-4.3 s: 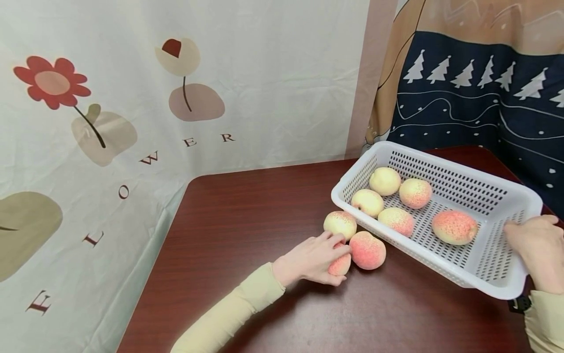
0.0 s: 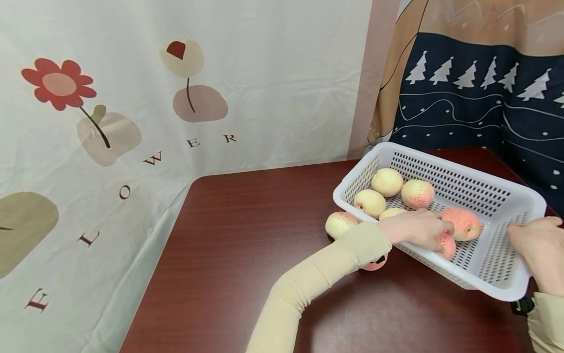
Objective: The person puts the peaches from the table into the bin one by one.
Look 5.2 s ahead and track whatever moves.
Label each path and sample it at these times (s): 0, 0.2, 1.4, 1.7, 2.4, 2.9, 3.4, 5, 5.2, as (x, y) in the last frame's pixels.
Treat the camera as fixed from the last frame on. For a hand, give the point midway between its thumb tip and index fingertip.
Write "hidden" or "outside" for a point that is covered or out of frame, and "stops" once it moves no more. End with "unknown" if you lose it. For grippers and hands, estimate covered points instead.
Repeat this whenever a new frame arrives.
pink and yellow peach: (438, 244) (439, 244) (429, 234) stops
pale yellow speckled peach: (341, 226) (341, 226) (344, 226) (344, 226) (346, 222) (339, 230) (344, 228) (491, 251) (487, 250)
left hand: (443, 247) (437, 242) (340, 229) (340, 226) (347, 215) (338, 225) (343, 226) (494, 244) (492, 249)

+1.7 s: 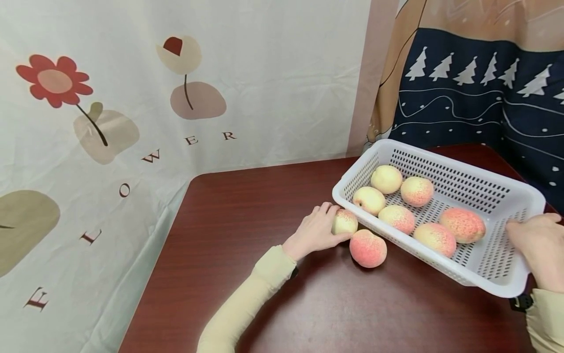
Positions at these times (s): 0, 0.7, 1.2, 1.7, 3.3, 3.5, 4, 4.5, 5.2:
pale yellow speckled peach: (344, 224) (346, 220) (338, 227) (343, 225) (491, 248) (487, 247) (490, 253) (488, 258) (484, 258)
left hand: (339, 224) (346, 213) (338, 223) (342, 224) (493, 241) (491, 246) (495, 258) (494, 254) (486, 257)

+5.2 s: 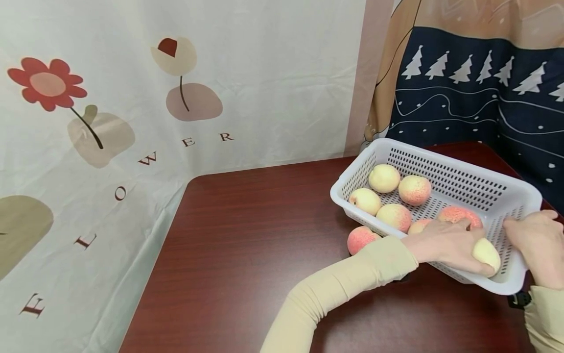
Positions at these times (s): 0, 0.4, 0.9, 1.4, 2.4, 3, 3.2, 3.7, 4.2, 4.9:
pale yellow speckled peach: (482, 256) (481, 256) (475, 256) (469, 256) (462, 255) stops
rosy pink peach: (362, 241) (362, 241) (362, 241) (362, 241) (370, 246) (371, 249) (372, 250) (380, 262) (404, 251) (436, 205)
left hand: (484, 254) (487, 254) (483, 257) (475, 245) (374, 248) (376, 255) (374, 255) (382, 268) (408, 259) (445, 208)

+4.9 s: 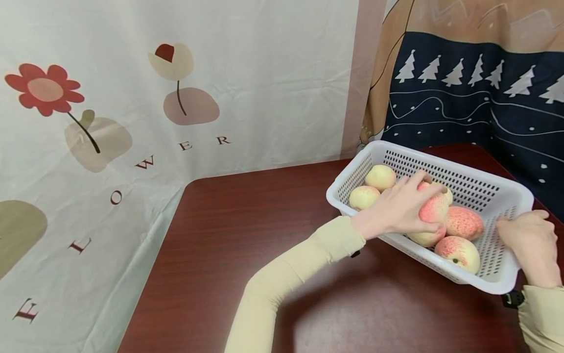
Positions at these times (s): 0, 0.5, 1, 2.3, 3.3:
rosy pink peach: (430, 206) (427, 180) (417, 174) stops
left hand: (438, 209) (434, 183) (424, 178) (413, 176) unknown

